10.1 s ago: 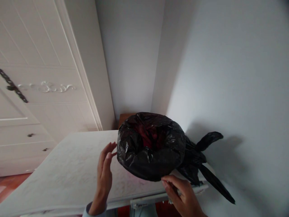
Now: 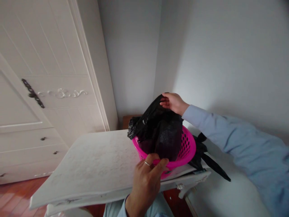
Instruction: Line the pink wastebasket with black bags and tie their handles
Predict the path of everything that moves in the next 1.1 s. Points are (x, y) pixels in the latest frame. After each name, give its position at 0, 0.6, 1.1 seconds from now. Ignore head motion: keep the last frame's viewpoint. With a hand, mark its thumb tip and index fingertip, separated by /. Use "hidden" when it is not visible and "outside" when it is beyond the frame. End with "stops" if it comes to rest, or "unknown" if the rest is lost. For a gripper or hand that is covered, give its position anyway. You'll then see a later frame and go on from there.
pink plastic wastebasket: (164, 156) (162, 145) (155, 156)
black plastic bag: (158, 128) (106, 68) outside
left hand: (158, 165)/(167, 161) (172, 165)/(174, 153) (67, 175)/(92, 155)
right hand: (163, 94)/(162, 95) outside unknown

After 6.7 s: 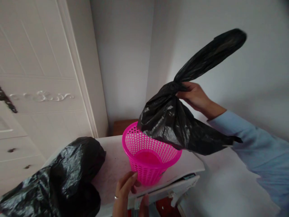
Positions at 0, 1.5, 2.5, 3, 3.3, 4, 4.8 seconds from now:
black plastic bag: (176, 115) (153, 140) (150, 141) (149, 139) (150, 140) (149, 131) (154, 133)
left hand: (139, 189)/(137, 174) (158, 153)/(152, 161) (140, 127)/(144, 125) (135, 126)/(136, 125) (144, 130)/(143, 126) (125, 123)/(116, 119) (145, 144)/(139, 134)
right hand: (175, 95)/(174, 89) (149, 132)/(146, 125) (160, 127)/(157, 125) (159, 123)/(157, 124) (159, 123)/(155, 117) (174, 113)/(173, 112) (182, 110)/(185, 111)

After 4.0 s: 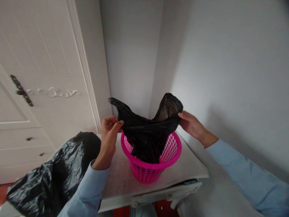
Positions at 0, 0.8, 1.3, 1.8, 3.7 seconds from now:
black plastic bag: (148, 131) (152, 133) (152, 158) (155, 155) (150, 146)
left hand: (123, 121)/(115, 117) (140, 145)/(136, 134) (135, 191)/(142, 187) (128, 163)/(126, 148) (122, 124)/(122, 129)
right hand: (176, 114)/(176, 113) (186, 111)/(189, 112) (196, 153)/(197, 156) (189, 150)/(184, 130) (177, 144)/(173, 152)

